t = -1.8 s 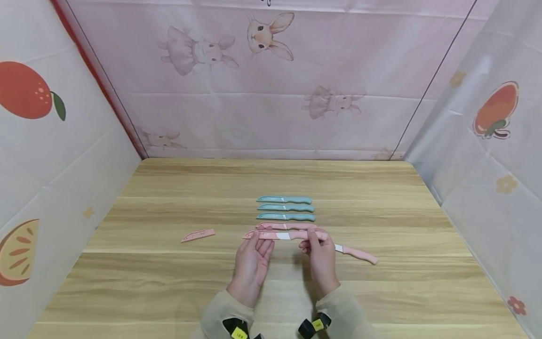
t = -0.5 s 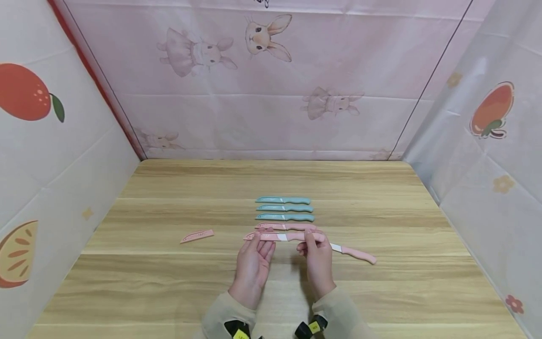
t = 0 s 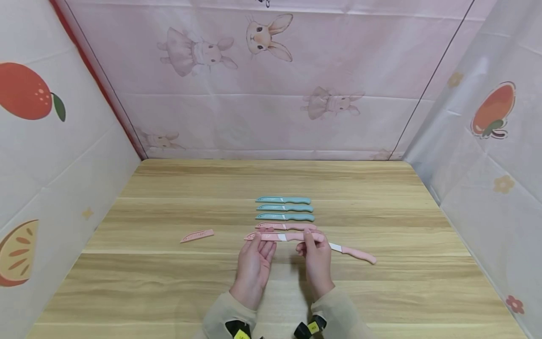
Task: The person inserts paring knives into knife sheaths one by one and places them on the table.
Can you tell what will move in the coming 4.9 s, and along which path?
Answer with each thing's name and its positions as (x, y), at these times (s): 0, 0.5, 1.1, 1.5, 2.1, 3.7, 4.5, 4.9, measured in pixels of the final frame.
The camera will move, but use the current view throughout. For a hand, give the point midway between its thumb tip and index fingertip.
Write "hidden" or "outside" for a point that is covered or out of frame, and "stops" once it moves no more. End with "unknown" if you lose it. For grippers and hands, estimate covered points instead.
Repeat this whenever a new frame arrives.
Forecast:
left hand: (257, 230) (258, 230) (259, 232) (258, 230) (250, 226) (252, 234) (183, 236) (188, 239)
right hand: (301, 233) (298, 233) (298, 235) (299, 234) (304, 226) (308, 241) (345, 249) (355, 259)

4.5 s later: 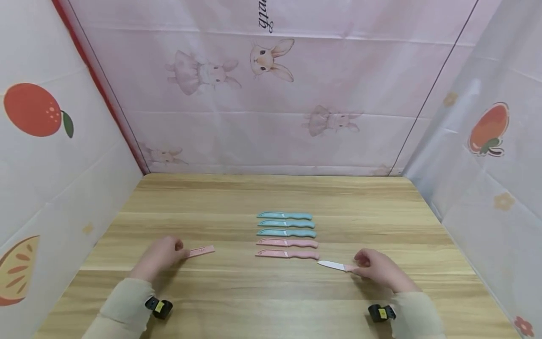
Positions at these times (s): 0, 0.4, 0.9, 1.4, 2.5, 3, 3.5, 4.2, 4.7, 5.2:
pink paring knife: (348, 268) (349, 268) (351, 269) (356, 259) (321, 250) (318, 252) (307, 253) (303, 253) stops
pink knife sheath: (198, 251) (199, 252) (207, 249) (227, 247) (272, 254) (270, 255) stops
left hand: (184, 251) (189, 254) (202, 252) (224, 245) (261, 250) stops
right hand: (348, 265) (358, 275) (360, 274) (362, 256) (336, 245) (330, 247) (320, 249) (317, 249) (316, 251) (312, 252)

